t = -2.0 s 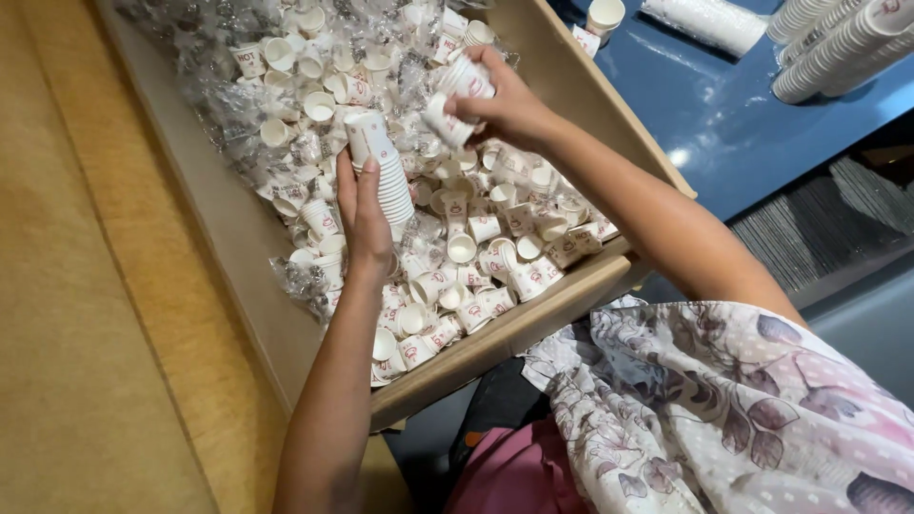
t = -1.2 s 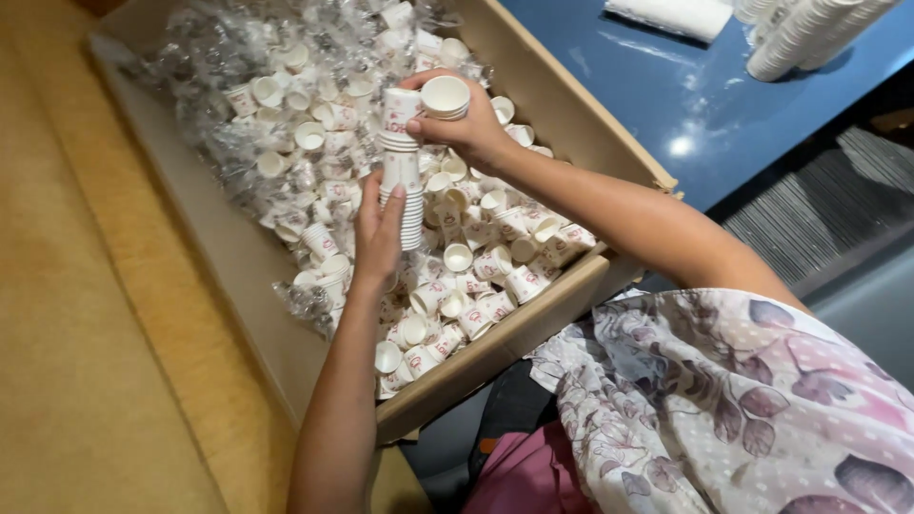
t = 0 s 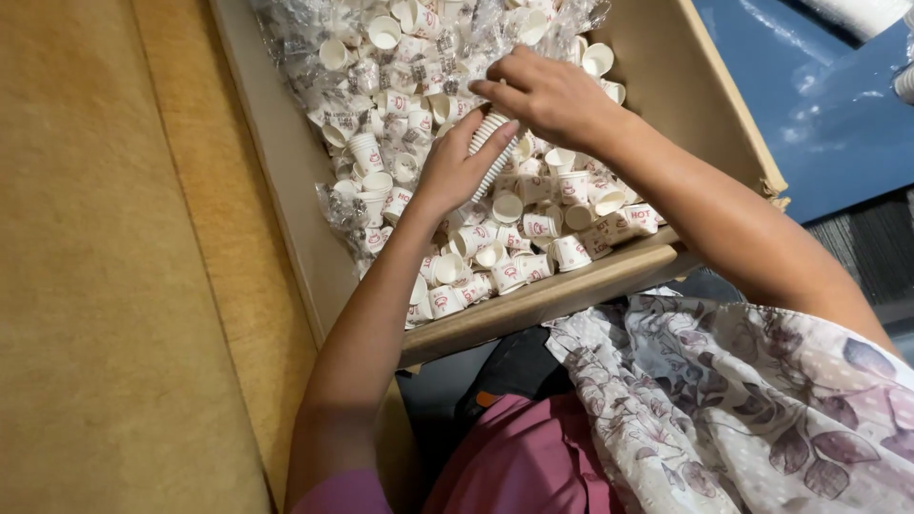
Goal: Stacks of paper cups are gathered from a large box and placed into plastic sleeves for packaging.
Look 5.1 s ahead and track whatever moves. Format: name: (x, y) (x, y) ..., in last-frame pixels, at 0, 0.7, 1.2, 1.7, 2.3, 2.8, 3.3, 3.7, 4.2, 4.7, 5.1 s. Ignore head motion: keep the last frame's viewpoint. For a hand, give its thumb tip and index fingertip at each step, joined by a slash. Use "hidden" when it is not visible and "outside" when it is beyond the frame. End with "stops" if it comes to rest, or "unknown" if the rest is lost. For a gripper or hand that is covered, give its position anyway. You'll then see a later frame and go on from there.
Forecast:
tall stack of paper cups: (488, 150) (485, 97) (489, 104) (502, 98) (501, 109) (528, 135) (528, 132) (489, 118) (501, 114) (503, 103) (501, 105)
white paper cup with red print: hidden hidden (536, 45) (517, 44) (512, 64) hidden hidden hidden hidden hidden hidden
white paper cup with red print: hidden hidden hidden hidden hidden (592, 102) (559, 98) hidden hidden hidden hidden
left hand: (511, 127)/(499, 112) (488, 94)/(470, 57) (481, 96)/(473, 61) (497, 106)/(481, 46) (494, 114)/(485, 55) (531, 144)/(539, 92) (530, 150)/(522, 95) (486, 111)/(483, 79) (499, 113)/(497, 85) (492, 113)/(480, 75) (496, 109)/(490, 72)
right hand: (510, 97)/(477, 76) (520, 186)/(500, 176) (530, 73)/(528, 54) (541, 58)/(510, 70) (536, 93)/(531, 73) (573, 110)/(535, 43) (544, 52)/(545, 85) (520, 240)/(503, 227) (533, 225)/(494, 204) (516, 237)/(487, 208) (515, 232)/(505, 209)

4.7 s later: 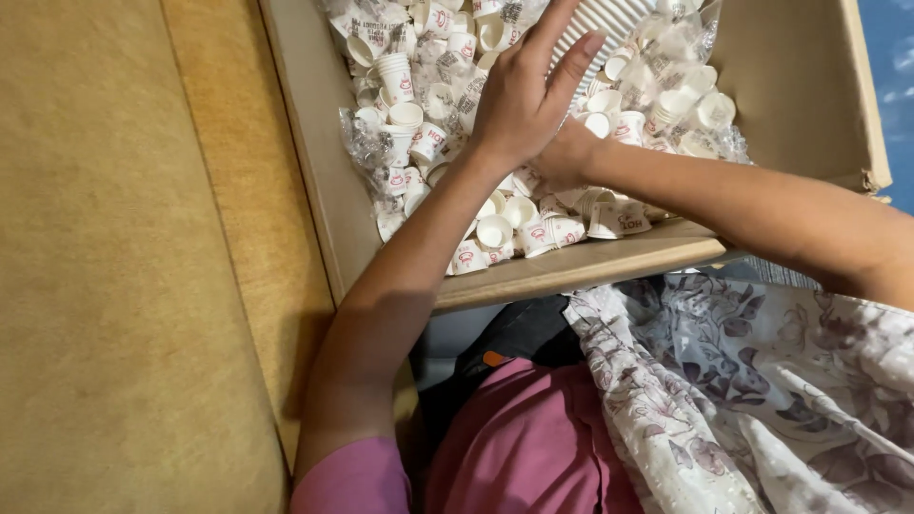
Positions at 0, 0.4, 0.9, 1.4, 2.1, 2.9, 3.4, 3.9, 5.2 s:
tall stack of paper cups: (607, 29) (608, 30) (611, 38) (605, 26) (766, 14) outside outside stops
clear printed plastic sleeve: hidden hidden hidden hidden hidden (757, 68) outside (865, 221) outside
left hand: (593, 39)/outside (604, 34)/outside (598, 28)/outside (599, 18)/outside (578, 78)/(579, 31) (683, 109)/(711, 92) (853, 180)/outside outside (910, 75)/(884, 81)

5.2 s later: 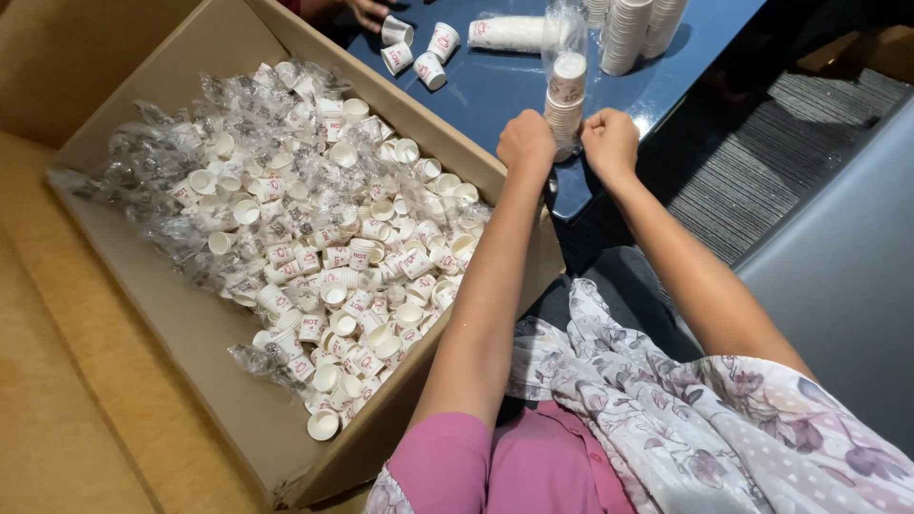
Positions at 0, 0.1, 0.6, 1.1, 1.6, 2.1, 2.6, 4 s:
tall stack of paper cups: (566, 103) (566, 103) (599, 149) (603, 308) (600, 418) (579, 405) (558, 411) (551, 431)
clear printed plastic sleeve: (566, 79) (571, 76) (611, 146) (616, 321) (599, 419) (574, 393) (556, 407) (548, 425)
left hand: (533, 122)/(533, 129) (538, 121)/(535, 129) (560, 128)/(560, 133) (549, 263)/(552, 266) (527, 336)/(516, 336) (473, 342)/(479, 342) (532, 341)/(553, 350) (518, 352)/(522, 343)
right hand: (588, 121)/(588, 125) (585, 121)/(586, 126) (607, 138)/(604, 129) (608, 259)/(594, 264) (558, 324)/(556, 330) (580, 306)/(570, 321) (569, 320)/(568, 329) (553, 339)/(555, 337)

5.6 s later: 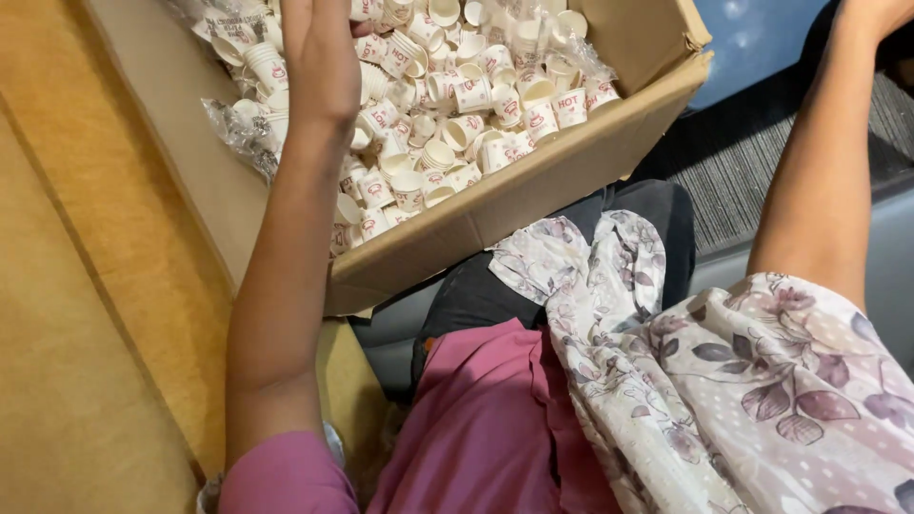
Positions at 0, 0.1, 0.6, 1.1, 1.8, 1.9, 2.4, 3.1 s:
shorter stack of paper cups: hidden hidden hidden hidden hidden (474, 165) (453, 8) (394, 42)
left hand: outside outside (374, 29)/(390, 46) (287, 37)/(305, 48) (254, 42)/(285, 41) (257, 36)/(291, 37) (349, 7)/(379, 15) (357, 2)/(397, 8)

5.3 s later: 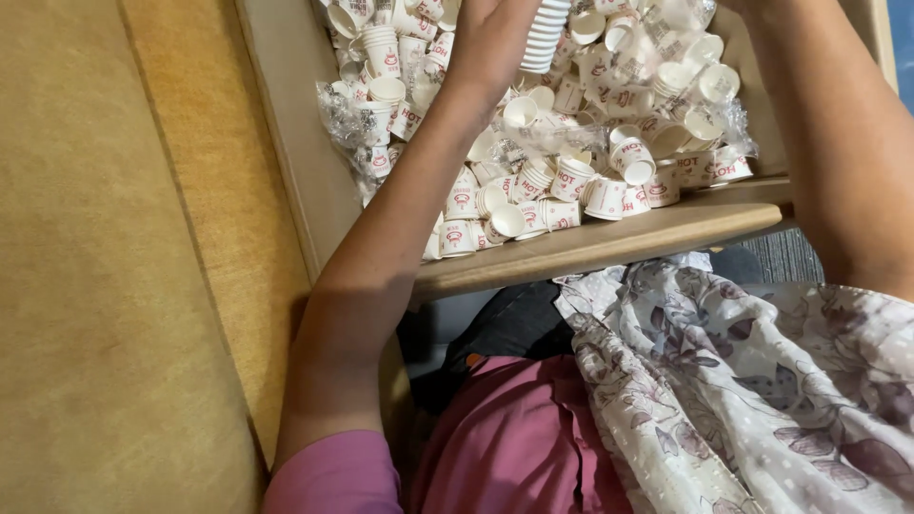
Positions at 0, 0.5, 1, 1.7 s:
shorter stack of paper cups: (544, 34) (563, 40) (556, 38) (574, 47)
left hand: outside/(548, 14) outside outside (593, 3)/(573, 12)

